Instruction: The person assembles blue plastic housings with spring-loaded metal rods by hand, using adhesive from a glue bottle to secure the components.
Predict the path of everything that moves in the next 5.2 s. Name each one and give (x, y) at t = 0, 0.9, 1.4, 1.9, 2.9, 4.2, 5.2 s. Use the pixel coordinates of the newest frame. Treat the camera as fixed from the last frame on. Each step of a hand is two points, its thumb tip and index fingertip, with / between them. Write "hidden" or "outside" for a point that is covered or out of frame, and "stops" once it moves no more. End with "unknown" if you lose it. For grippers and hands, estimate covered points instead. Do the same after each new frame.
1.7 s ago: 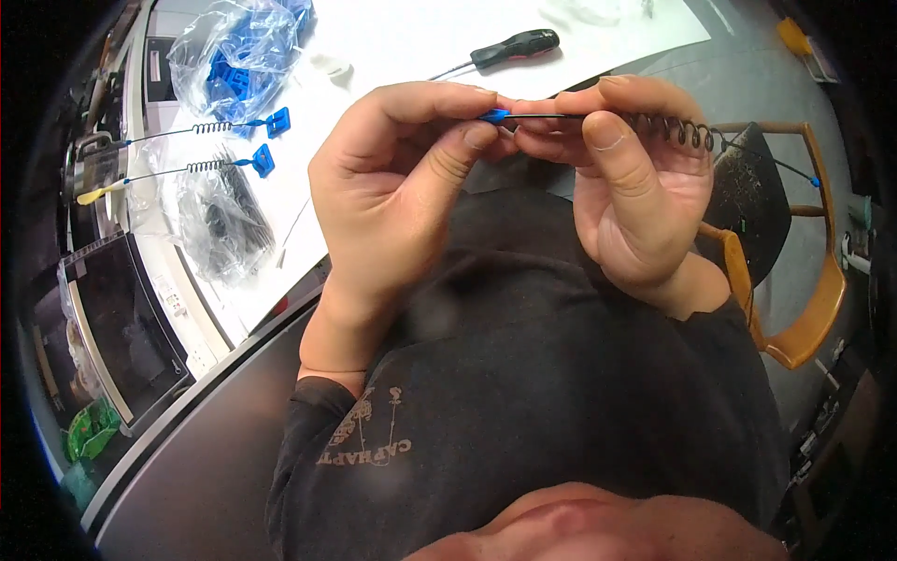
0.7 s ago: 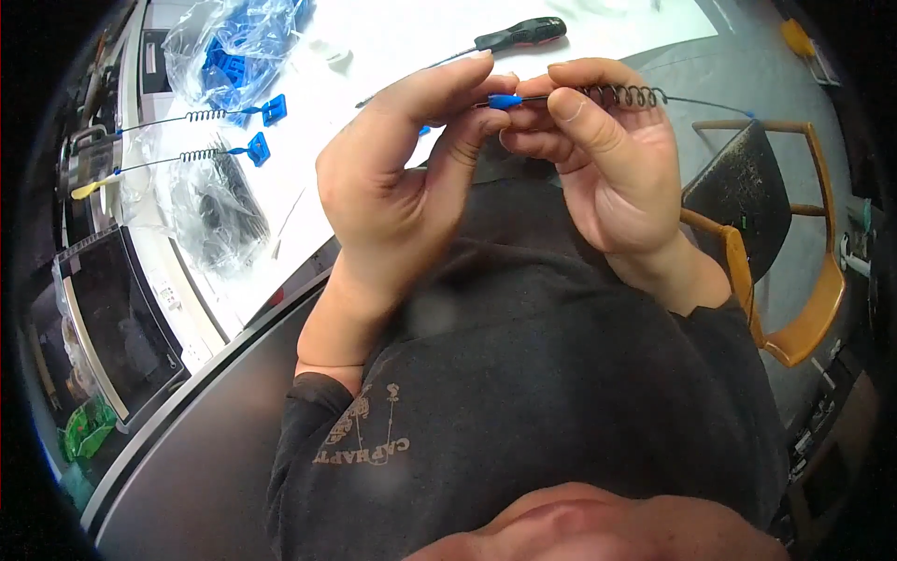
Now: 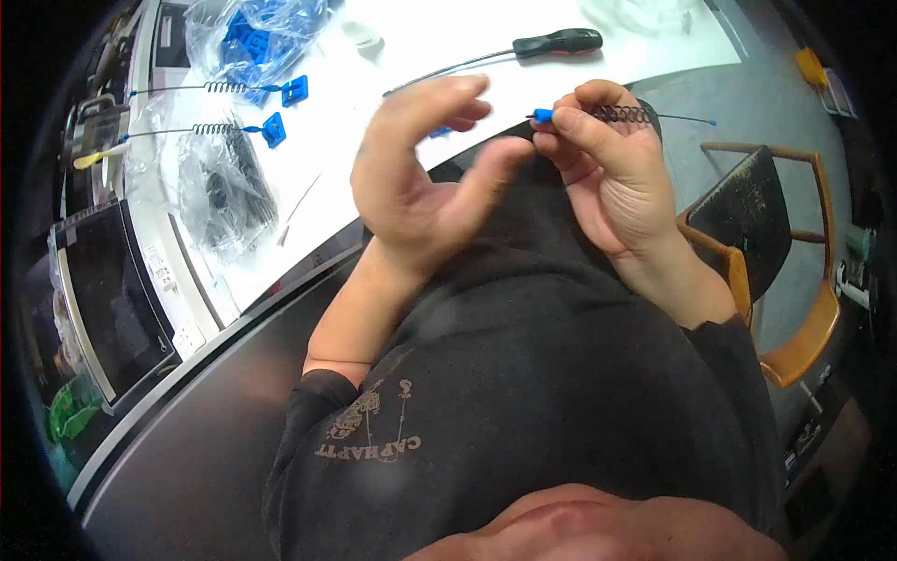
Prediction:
coiled metal spring rod with blue ends: (621, 114) (626, 134) (604, 130) stops
small white glue bottle: (364, 39) (317, 72) (340, 136) (343, 137) (350, 135) (350, 134) hidden
left hand: (505, 133)/(469, 87) (350, 43)/(340, 31) (359, 135)/(341, 110) (356, 136)/(353, 113) (355, 139)/(355, 118) (358, 142)/(362, 121) unknown
right hand: (579, 119)/(578, 91) (586, 143)/(588, 117) (567, 148)/(570, 117) stops

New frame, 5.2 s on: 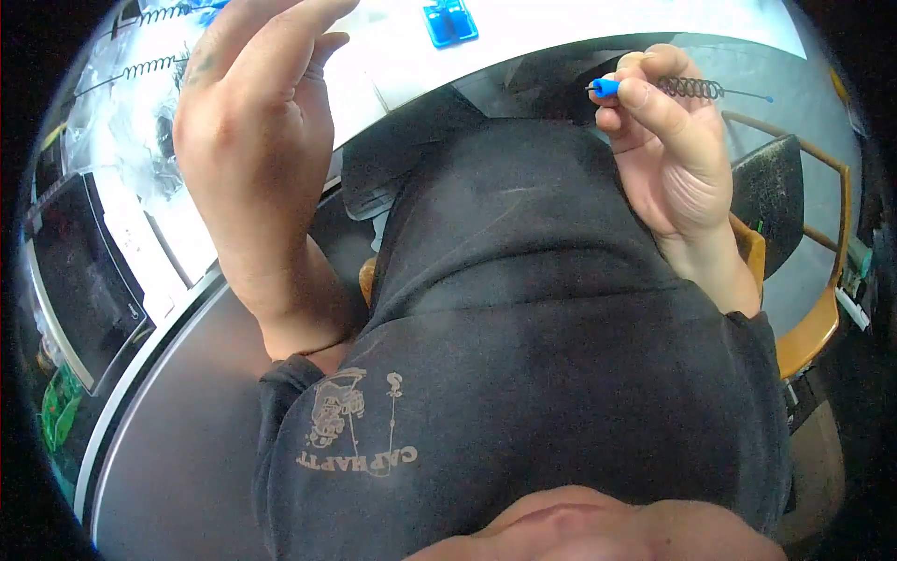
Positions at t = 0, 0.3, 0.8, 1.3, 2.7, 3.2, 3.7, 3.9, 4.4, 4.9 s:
coiled metal spring rod with blue ends: (691, 88) (690, 88) (690, 89) (690, 89) (689, 84) (687, 84) (682, 81) (690, 87) (694, 86) (692, 25)

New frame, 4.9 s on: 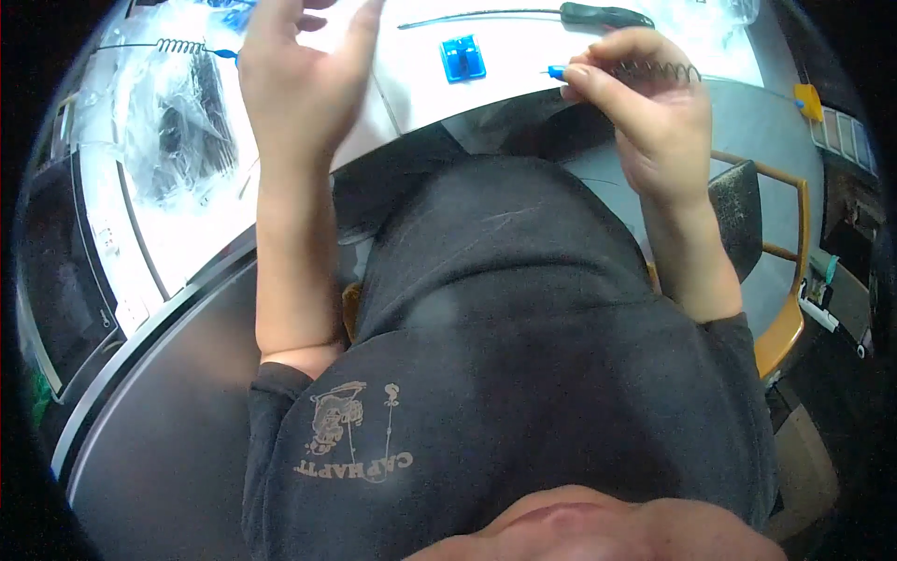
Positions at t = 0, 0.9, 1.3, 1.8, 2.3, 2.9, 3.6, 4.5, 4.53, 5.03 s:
square blue plastic housing: (462, 59) (480, 65) (481, 68) (484, 69) (485, 70) (483, 72) (477, 71) (462, 71) stops
left hand: outside (475, 54)/(472, 20) (469, 54)/(462, 23) (471, 50)/(460, 20) (474, 51)/(462, 24) (474, 54)/(464, 28) (466, 53)/(457, 34) (463, 47)/(450, 28) stops
right hand: (587, 78)/(591, 53) (498, 26)/(493, 11) (493, 29)/(482, 14) (498, 32)/(484, 20) (495, 31)/(488, 23) (473, 44)/(465, 27) (475, 41)/(462, 21) (466, 39)/(452, 25) (464, 38)/(452, 24) (469, 30)/(461, 15)

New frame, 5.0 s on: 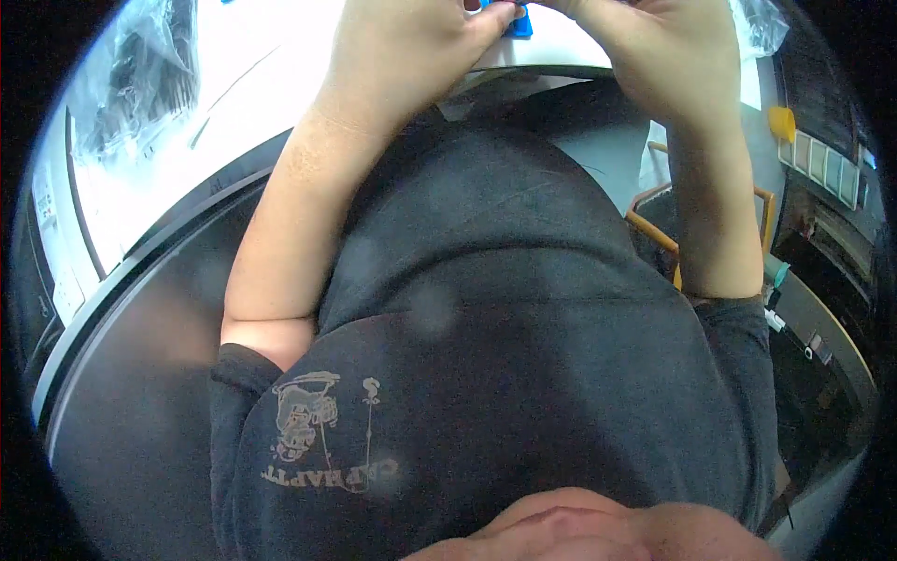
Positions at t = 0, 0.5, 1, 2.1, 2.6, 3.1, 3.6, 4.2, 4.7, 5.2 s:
left hand: (520, 1)/outside (534, 1)/outside (517, 6)/outside (509, 5)/outside (510, 8)/outside (500, 6)/outside (508, 9)/outside (506, 8)/outside (517, 6)/outside (526, 9)/outside
right hand: outside outside (572, 5)/outside (556, 1)/outside (565, 17)/outside (537, 8)/outside (537, 8)/outside (533, 7)/outside (542, 15)/outside outside

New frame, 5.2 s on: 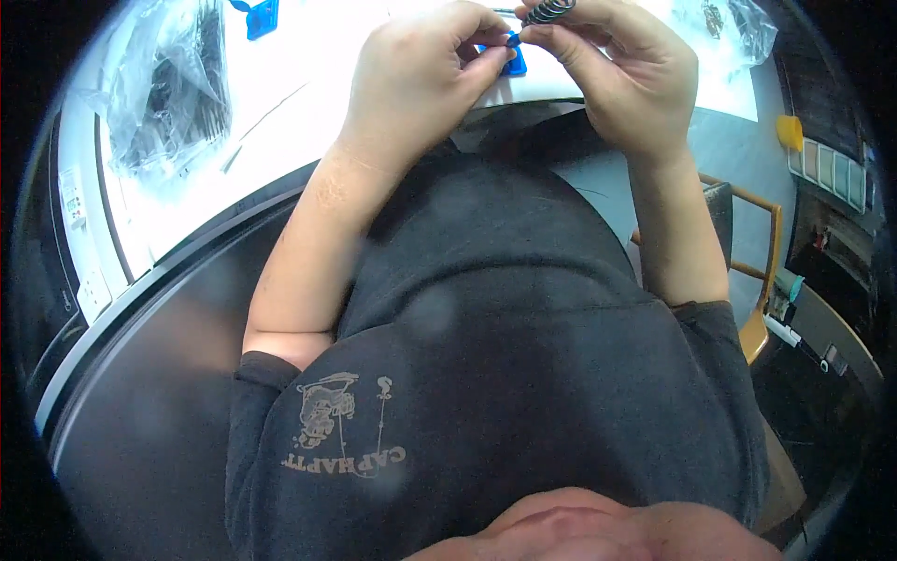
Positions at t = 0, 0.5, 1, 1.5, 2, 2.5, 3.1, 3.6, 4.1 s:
coiled metal spring rod with blue ends: (551, 8) (546, 10) (542, 7) (540, 11) (527, 25) (523, 28) (528, 26) stops
left hand: (516, 48)/(512, 36) (506, 51)/(504, 39) (507, 52)/(503, 34) (505, 54)/(504, 34) (498, 56)/(497, 41) stops
right hand: (549, 32)/(535, 9) (551, 28)/(539, 10) (543, 32)/(534, 10) (540, 35)/(538, 16) (528, 46)/(529, 22) (531, 44)/(529, 19) stops

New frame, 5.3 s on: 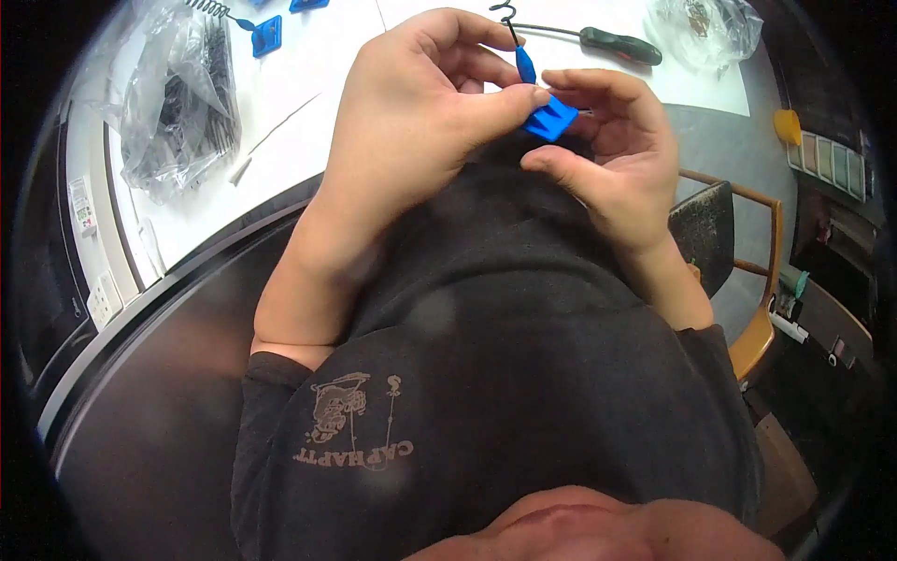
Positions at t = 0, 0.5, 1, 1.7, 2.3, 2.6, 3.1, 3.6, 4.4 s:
coiled metal spring rod with blue ends: (505, 8) (540, 28) (540, 32) (543, 18) outside outside (538, 7) (534, 7) (525, 17)
square blue plastic housing: (548, 118) (560, 139) (568, 155) (549, 138) (482, 64) (488, 65) (489, 66) stops
left hand: (535, 83)/(509, 56) (553, 109)/(533, 66) (560, 117)/(543, 66) (545, 106)/(529, 58) (490, 56)/(481, 23) (489, 57)/(481, 28) (497, 61)/(484, 31) (493, 66)/(488, 35) (495, 66)/(490, 36)
right hand: (539, 141)/(570, 75) (553, 162)/(571, 95) (600, 162)/(554, 92) (546, 169)/(556, 72) (560, 84)/(584, 38) (558, 48)/outside (539, 28)/outside (535, 25)/outside (543, 26)/(536, 8)

